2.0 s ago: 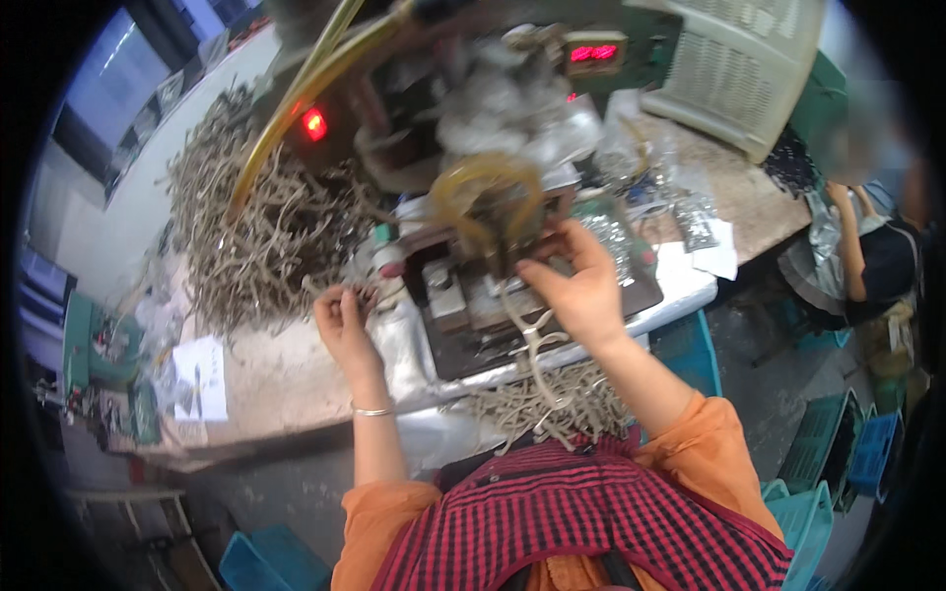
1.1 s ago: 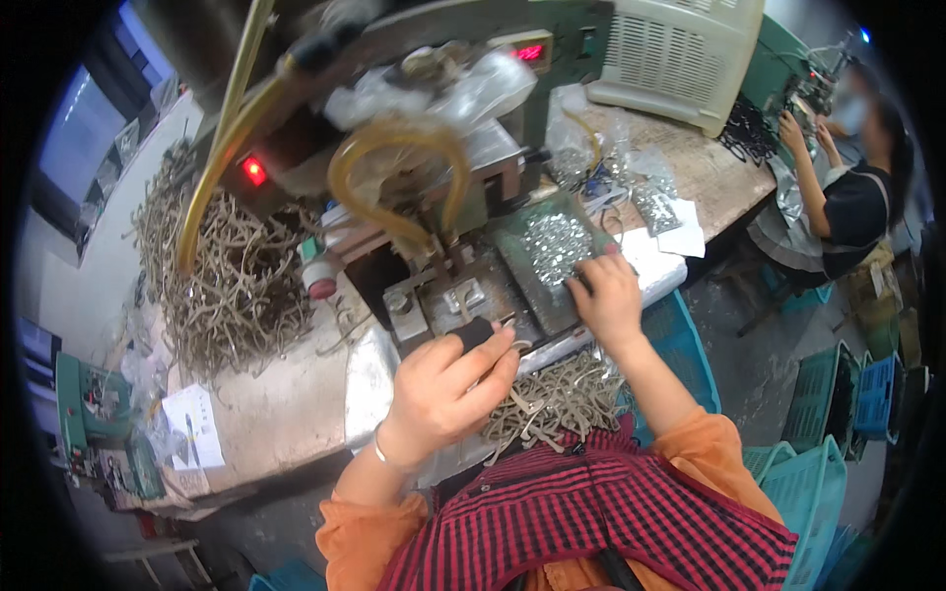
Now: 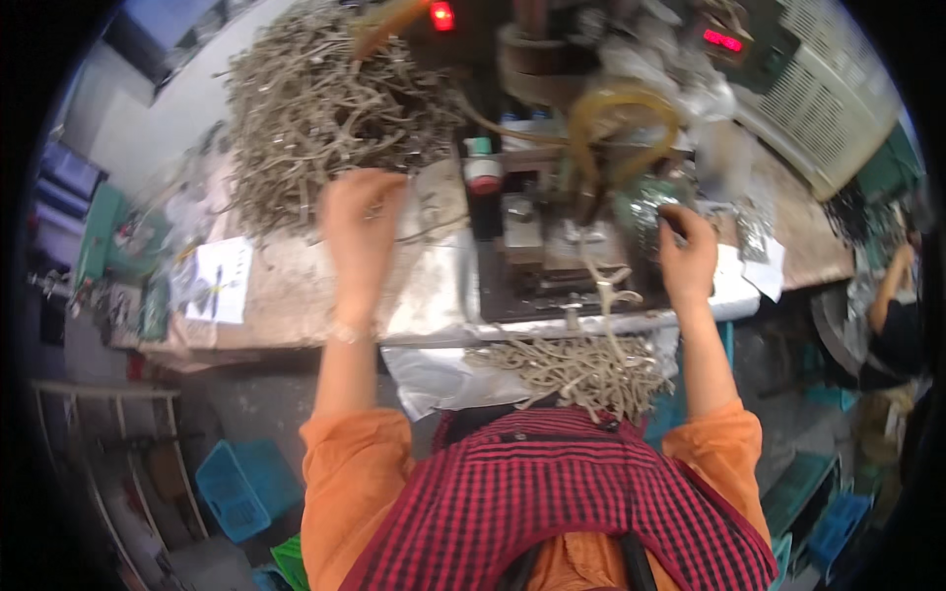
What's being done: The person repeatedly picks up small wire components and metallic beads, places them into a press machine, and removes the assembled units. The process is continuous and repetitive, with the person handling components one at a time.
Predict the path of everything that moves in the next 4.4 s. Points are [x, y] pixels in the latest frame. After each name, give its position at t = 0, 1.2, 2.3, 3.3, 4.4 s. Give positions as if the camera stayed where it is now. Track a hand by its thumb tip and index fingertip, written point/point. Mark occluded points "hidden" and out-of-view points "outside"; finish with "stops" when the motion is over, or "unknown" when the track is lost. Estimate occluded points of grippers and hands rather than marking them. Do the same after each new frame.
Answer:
beige plastic eyeglass frame: hidden [512, 248] [614, 291] [614, 291] hidden
beige plastic eyeglass frame: hidden hidden hidden [425, 230] [545, 308]
left hand: [400, 201]/[401, 189] [525, 251]/[521, 236] [400, 209]/[402, 190] [404, 211]/[398, 204] [530, 320]/[524, 323]
right hand: [661, 224]/[663, 212] [623, 245]/[633, 193] [668, 219]/[666, 210] [590, 224]/[605, 178] [597, 249]/[584, 215]

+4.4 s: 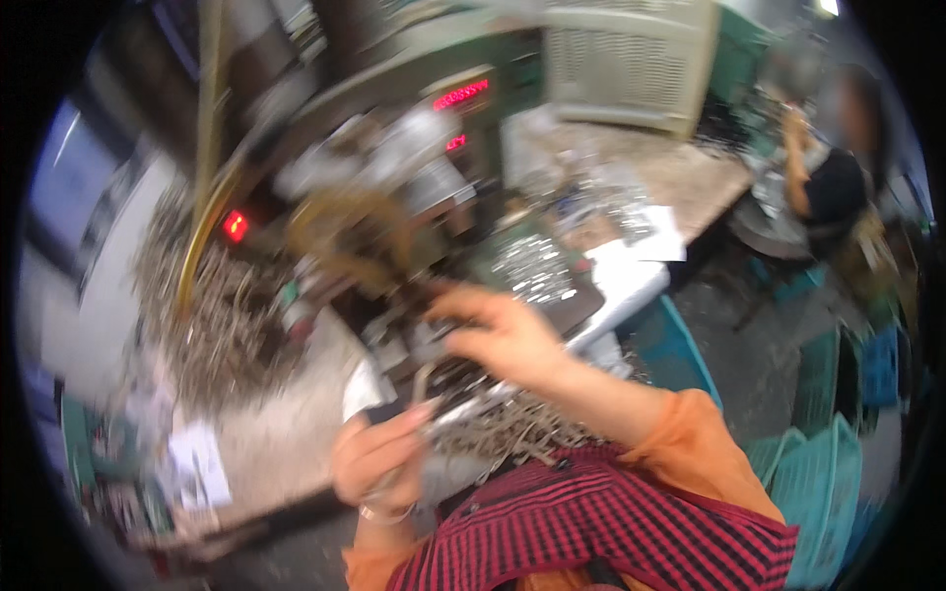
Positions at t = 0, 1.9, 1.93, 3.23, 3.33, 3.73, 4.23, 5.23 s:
beige plastic eyeglass frame: [414, 421] [468, 375] [467, 376] [471, 371] [471, 371] [471, 371] hidden hidden
beige plastic eyeglass frame: hidden hidden hidden [331, 339] [315, 366] [308, 388] [441, 389] [469, 372]
left hand: [418, 429]/[407, 438] [455, 376]/[460, 375] [455, 377]/[460, 376] [338, 352]/[337, 350] [325, 372]/[322, 369] [290, 396]/[282, 392] [443, 403]/[439, 399] [299, 363]/[294, 354]
right hand: [452, 340]/[428, 317] [500, 275]/[500, 265] [501, 272]/[502, 264] [583, 295]/[579, 286] [554, 303]/[547, 292] [445, 313]/[447, 248] [530, 286]/[527, 264] [525, 263]/[519, 255]

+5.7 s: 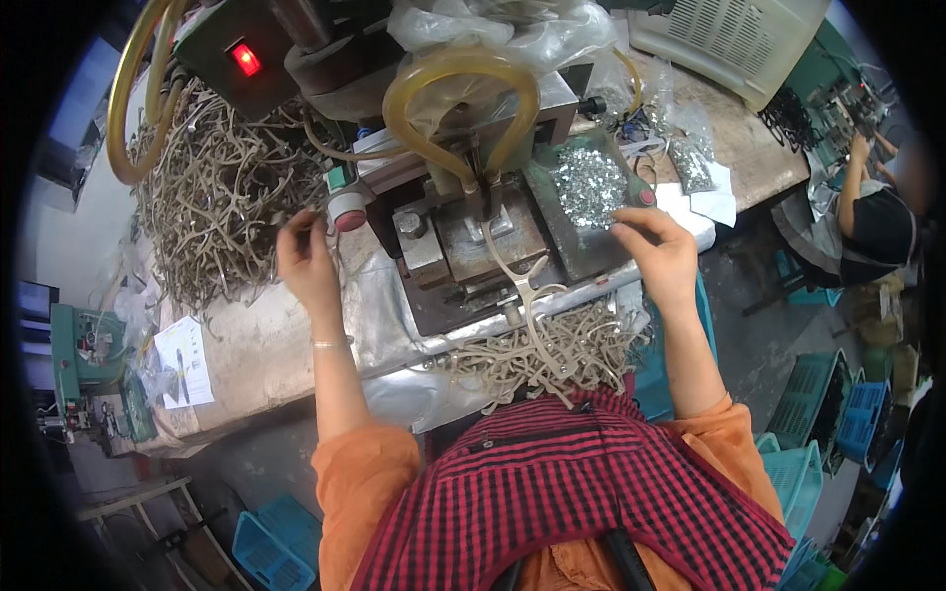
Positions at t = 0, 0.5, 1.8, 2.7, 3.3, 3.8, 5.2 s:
beige plastic eyeglass frame: [325, 236] [334, 269] [533, 277] [519, 284] hidden hidden hidden
beige plastic eyeglass frame: hidden hidden hidden [306, 225] [308, 233] [535, 280] [523, 283]
left hand: [317, 224]/[313, 217] [312, 262]/[310, 261] [489, 317]/[509, 308] [318, 228]/[310, 229] [288, 255]/[262, 242] [515, 301]/[534, 296] [310, 238]/[308, 239]
right hand: [615, 228]/[614, 214] [505, 205]/[517, 151] [586, 174]/[586, 164] [569, 212]/[561, 195] [496, 217]/[497, 153] [599, 187]/[601, 177] [563, 203]/[566, 176]

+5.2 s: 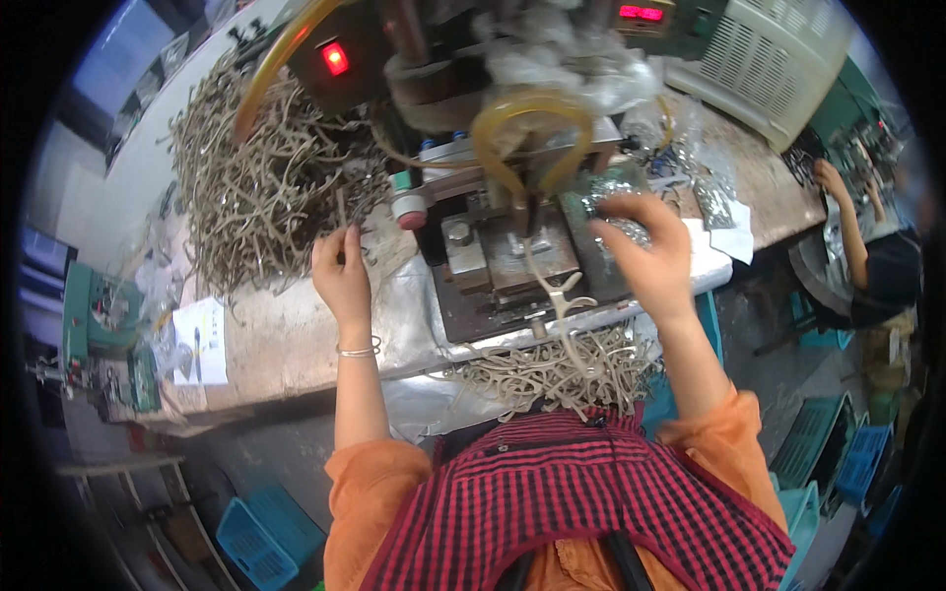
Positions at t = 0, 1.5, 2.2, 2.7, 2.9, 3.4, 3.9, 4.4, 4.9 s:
beige plastic eyeglass frame: [346, 225] [566, 296] [566, 296] [566, 296] hidden hidden hidden hidden hidden
beige plastic eyeglass frame: hidden hidden [379, 213] [357, 252] [359, 208] [574, 301] [522, 302] [514, 284] [514, 284]
left hand: [357, 233]/[355, 234] [412, 292]/[408, 281] [374, 223]/[371, 214] [343, 243]/[327, 239] [359, 209]/[325, 199] [558, 322]/[568, 315] [536, 306]/[547, 300] [353, 206]/[342, 204] [344, 230]/[325, 222]
right hand: [602, 230]/[607, 205] [642, 217]/[640, 207] [665, 249]/[665, 238] [541, 228]/[557, 175] [548, 235]/[557, 179] [627, 217]/[633, 212] [611, 229]/[613, 215] [597, 205]/[599, 198] [586, 234]/[586, 219]

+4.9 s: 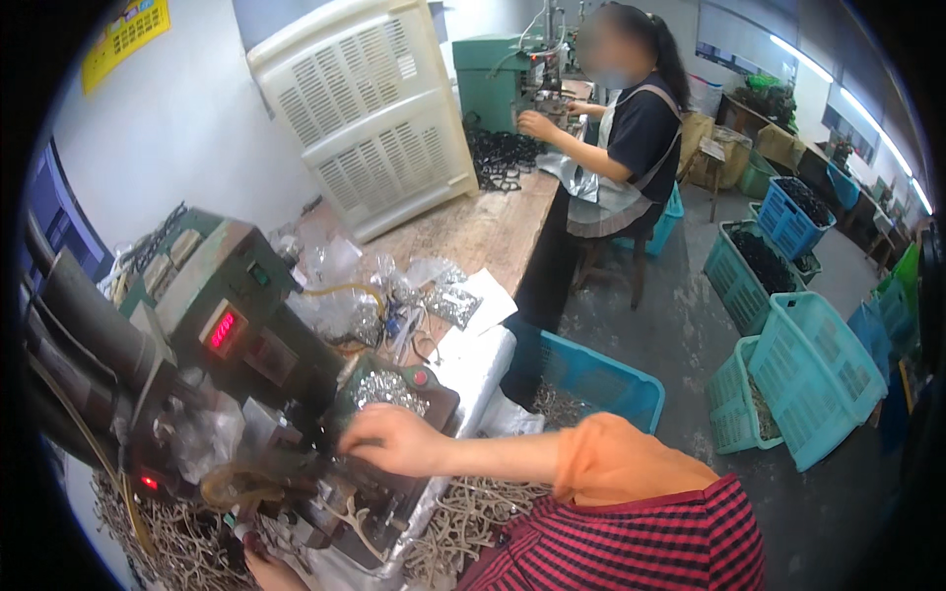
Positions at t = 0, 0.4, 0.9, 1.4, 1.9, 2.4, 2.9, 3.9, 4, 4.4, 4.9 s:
beige plastic eyeglass frame: hidden outside [362, 551] [356, 519] [350, 518] [350, 518] [350, 518] hidden hidden hidden hidden
beige plastic eyeglass frame: hidden hidden hidden hidden hidden hidden [252, 576] [366, 519] stops
left hand: [260, 544]/[245, 547] [268, 566]/[246, 549] [356, 525]/[381, 517] [355, 501]/[381, 486] [289, 569]/[278, 557] [277, 548]/[273, 540] [236, 583]/[228, 574] [362, 533]/[360, 528] [363, 535]/[359, 527] [366, 535]/[359, 529] [372, 528]/[363, 517]
right hand: [358, 451]/[350, 443] [322, 485]/[304, 440] [437, 413]/[429, 395] [393, 414]/[387, 408] [387, 406]/[380, 401] [408, 421]/[404, 417] [322, 482]/[303, 450] [398, 428]/[385, 410] [416, 420]/[405, 405] [406, 419]/[407, 411] [383, 431]/[367, 420]

